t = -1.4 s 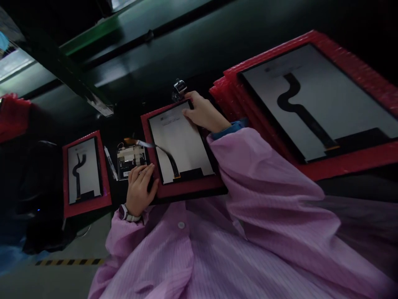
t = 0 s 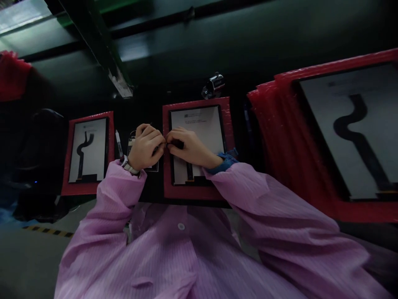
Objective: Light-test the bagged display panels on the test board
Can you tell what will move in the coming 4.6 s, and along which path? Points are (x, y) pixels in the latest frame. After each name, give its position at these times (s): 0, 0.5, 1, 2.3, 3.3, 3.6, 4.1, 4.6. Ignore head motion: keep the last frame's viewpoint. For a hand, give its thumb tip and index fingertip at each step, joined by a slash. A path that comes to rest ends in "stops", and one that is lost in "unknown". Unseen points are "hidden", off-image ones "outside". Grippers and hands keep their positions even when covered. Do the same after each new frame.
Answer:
display panel with black flex cable: (198, 145) (198, 145) (198, 145) hidden (84, 149) stops
red bubble bag: (199, 149) (199, 149) (199, 149) hidden (85, 152) stops
display panel with black flex cable: (358, 133) (358, 133) (358, 133) (358, 133) (358, 133) (358, 133) (358, 133) (262, 156)
red bubble bag: (354, 138) (354, 138) (354, 138) (354, 138) (354, 138) (354, 138) (354, 138) (266, 163)
blue pen: (248, 121) (248, 121) (248, 121) (248, 121) (248, 121) (248, 121) (248, 121) (249, 136)
left hand: (163, 144)/(164, 146) (152, 131)/(152, 131) (190, 177)/(189, 153) unknown
right hand: (170, 147)/(170, 148) (171, 132)/(175, 139) (206, 102)/(203, 102) (207, 99)/(203, 96) (192, 137)/(186, 124) (322, 201)/(340, 193) (359, 196)/(344, 199) (271, 227)/(267, 228)

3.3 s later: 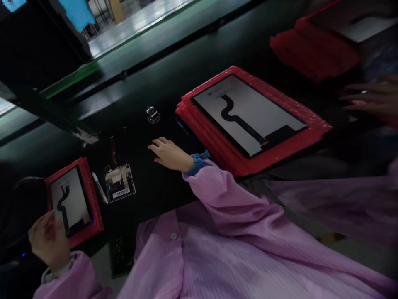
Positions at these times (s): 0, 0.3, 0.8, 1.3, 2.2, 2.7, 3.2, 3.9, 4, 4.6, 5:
display panel with black flex cable: (248, 114) (248, 114) (248, 114) (199, 155) (166, 162) stops
red bubble bag: (250, 118) (250, 118) (250, 118) (206, 158) (168, 164) stops
blue pen: (183, 127) (183, 127) (183, 127) (185, 139) (190, 168) (188, 191) (190, 186) (190, 180) (199, 172) (349, 91) (351, 92)
blue pen cap: hidden hidden hidden hidden (173, 187) (175, 214) (156, 197) (156, 196) (155, 195) (155, 192) (154, 192)
left hand: (61, 219)/(56, 208) (144, 201)/(153, 196) (219, 179)/(221, 171) (184, 186)/(183, 176) (164, 202)/(158, 184) (177, 222)/(182, 237) (157, 195)/(162, 202) (156, 195)/(161, 203) (156, 195)/(161, 203) (155, 192)/(159, 199) (155, 191)/(159, 198)
right hand: (155, 157)/(148, 150) (239, 171)/(236, 163) (255, 159)/(253, 164) (214, 204)/(213, 206) (175, 177)/(176, 177) (184, 191)/(184, 200) (173, 178)/(174, 178) (172, 177)/(183, 186) (180, 169)/(187, 179) (288, 103)/(304, 114) (278, 110)/(295, 117)

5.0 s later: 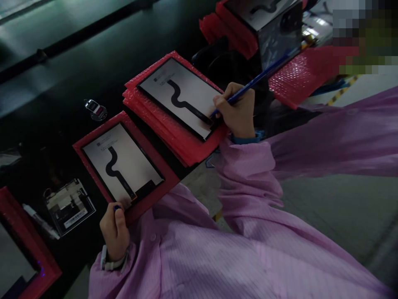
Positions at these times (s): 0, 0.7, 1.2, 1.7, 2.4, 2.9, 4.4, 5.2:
blue pen: (255, 81) (199, 171) (147, 194) (145, 232) (119, 131) hidden (128, 132) (128, 132)
blue pen cap: (117, 208) (120, 211) (128, 216) (110, 247) hidden hidden hidden hidden
orange test ribbon cable: (50, 174) (50, 174) (50, 174) (50, 174) (50, 174) (29, 172) (50, 176) (58, 179)
left hand: (117, 208)/(125, 212) (122, 212)/(127, 211) (131, 220)/(135, 212) (110, 257)/(125, 245) (70, 175)/(57, 172) (50, 176)/(6, 178) (57, 177)/(66, 178) (60, 179)/(68, 178)
right hand: (212, 99)/(224, 105) (188, 173)/(173, 172) (117, 201)/(133, 210) (105, 238)/(75, 239) (119, 129)/(118, 122) (117, 131)/(117, 127) (99, 179)/(95, 165) (103, 180)/(86, 172)

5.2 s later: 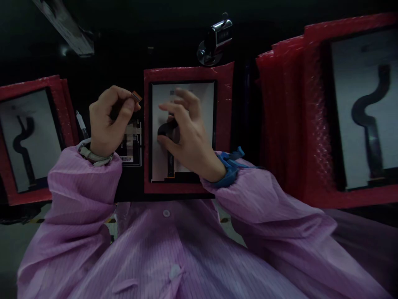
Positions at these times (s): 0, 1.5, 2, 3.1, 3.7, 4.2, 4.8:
orange test ribbon cable: (135, 98) (145, 128) (146, 129) (146, 130) (128, 123) stops
left hand: (134, 100)/(137, 104) (150, 123)/(141, 131) (152, 128)/(143, 133) (154, 132)/(148, 136) (136, 161)/(137, 150) stops
right hand: (164, 132)/(156, 110) (152, 132)/(153, 138) (152, 131)/(154, 138) (149, 139)/(154, 140) (167, 113)/(154, 123) (169, 111)/(156, 124) (202, 134)/(195, 131)

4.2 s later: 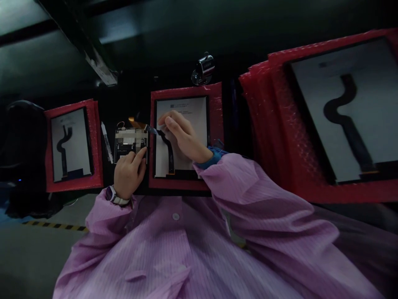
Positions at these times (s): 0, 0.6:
right hand: (166, 116)/(159, 128) (191, 132)/(188, 132)

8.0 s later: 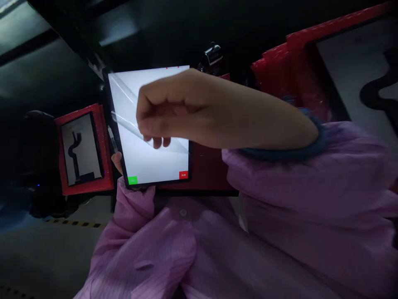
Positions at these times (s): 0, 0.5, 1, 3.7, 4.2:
right hand: (135, 128)/(157, 137) (145, 63)/(148, 77) (146, 58)/(150, 68) (145, 125)/(135, 62) (138, 123)/(135, 132)

